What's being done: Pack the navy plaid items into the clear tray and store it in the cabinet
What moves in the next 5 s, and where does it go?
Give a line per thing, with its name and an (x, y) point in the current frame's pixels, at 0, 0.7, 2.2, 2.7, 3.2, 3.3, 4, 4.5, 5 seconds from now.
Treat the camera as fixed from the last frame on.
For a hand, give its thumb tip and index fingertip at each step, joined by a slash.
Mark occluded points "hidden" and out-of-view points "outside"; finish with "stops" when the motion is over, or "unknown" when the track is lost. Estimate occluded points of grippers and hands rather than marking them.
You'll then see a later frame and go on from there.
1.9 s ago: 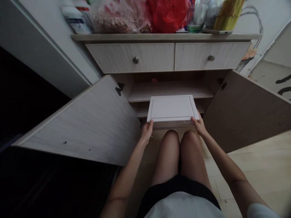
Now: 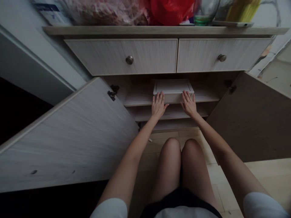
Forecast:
white box lid: (173, 91) (172, 86) (171, 85) (172, 86) (172, 86) (172, 86) (172, 86) hidden hidden
light wood cabinet door: (67, 140) (67, 140) (67, 140) (67, 140) (73, 140) (85, 138) (138, 116) (145, 109) (143, 106)
light wood cabinet door: (253, 118) (253, 118) (253, 118) (253, 118) (254, 121) (253, 121) (221, 112) (207, 106) (205, 103)
left hand: (169, 104)/(165, 94) (168, 97)/(165, 87) (164, 90)/(162, 84) unknown
right hand: (181, 102)/(181, 92) (179, 95)/(179, 86) (180, 89)/(181, 84) unknown

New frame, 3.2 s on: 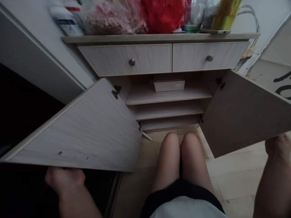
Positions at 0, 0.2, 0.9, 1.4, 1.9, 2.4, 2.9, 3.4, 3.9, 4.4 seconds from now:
light wood cabinet door: (84, 131) (93, 130) (139, 112) (145, 105) (143, 103) stops
light wood cabinet door: (242, 113) (242, 113) (213, 106) (201, 102) (199, 99) (198, 98) (198, 98) stops
left hand: (67, 152)/(67, 150) (79, 156)/(78, 158) (148, 127)/(150, 126) (167, 104)/(167, 106) (169, 96)/(169, 99) (169, 94)/(169, 96) (169, 94)/(170, 96) (158, 106)/(157, 95) (159, 110)/(159, 101) (162, 110)/(161, 102)
right hand: (273, 125)/(272, 131) (265, 128)/(266, 133) (213, 122)/(211, 122) (182, 101)/(183, 104) (177, 94)/(178, 97) (175, 92)/(176, 95) (174, 91)/(177, 93) (187, 106)/(189, 90) (187, 112)/(188, 98) (186, 113)/(185, 98)

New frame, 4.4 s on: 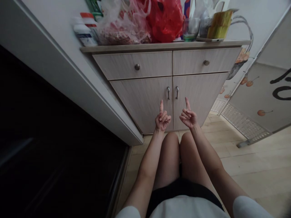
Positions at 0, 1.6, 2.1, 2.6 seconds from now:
light wood cabinet door: (146, 104) (133, 121) (107, 129) (95, 127)
light wood cabinet door: (198, 100) (214, 111) (236, 115) (240, 113)
left hand: (163, 110)/(162, 102) (133, 134)/(132, 135) (91, 149)/(93, 150) (97, 154)/(75, 156)
right hand: (185, 111)/(184, 98) (215, 123)/(212, 125) (259, 128)/(255, 132) (276, 137)/(278, 129)

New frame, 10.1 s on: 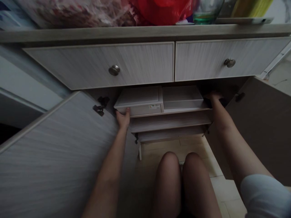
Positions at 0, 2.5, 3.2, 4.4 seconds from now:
white box lid: (140, 102) (139, 112) (139, 112) hidden
navy plaid items: (214, 101) (222, 107) hidden hidden
light wood cabinet door: (64, 163) (82, 160) (139, 128) (139, 118)
light wood cabinet door: (259, 130) (264, 136) (217, 119) (208, 112)
left hand: (129, 108)/(122, 107) outside (162, 141)/(163, 139) (172, 110)/(171, 110)
right hand: (202, 95)/(216, 90) outside (206, 138)/(204, 135) (181, 106)/(182, 107)

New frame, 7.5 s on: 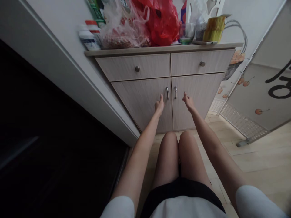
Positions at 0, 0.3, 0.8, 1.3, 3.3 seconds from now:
light wood cabinet door: (145, 105) (146, 104) (146, 104) (145, 109) (99, 127)
light wood cabinet door: (196, 101) (195, 100) (195, 100) (199, 102) (240, 113)
right hand: (185, 92)/(181, 100) (175, 91)/(176, 93) (174, 93)/(173, 95) (184, 104)/(182, 106) (269, 125)/(269, 120)

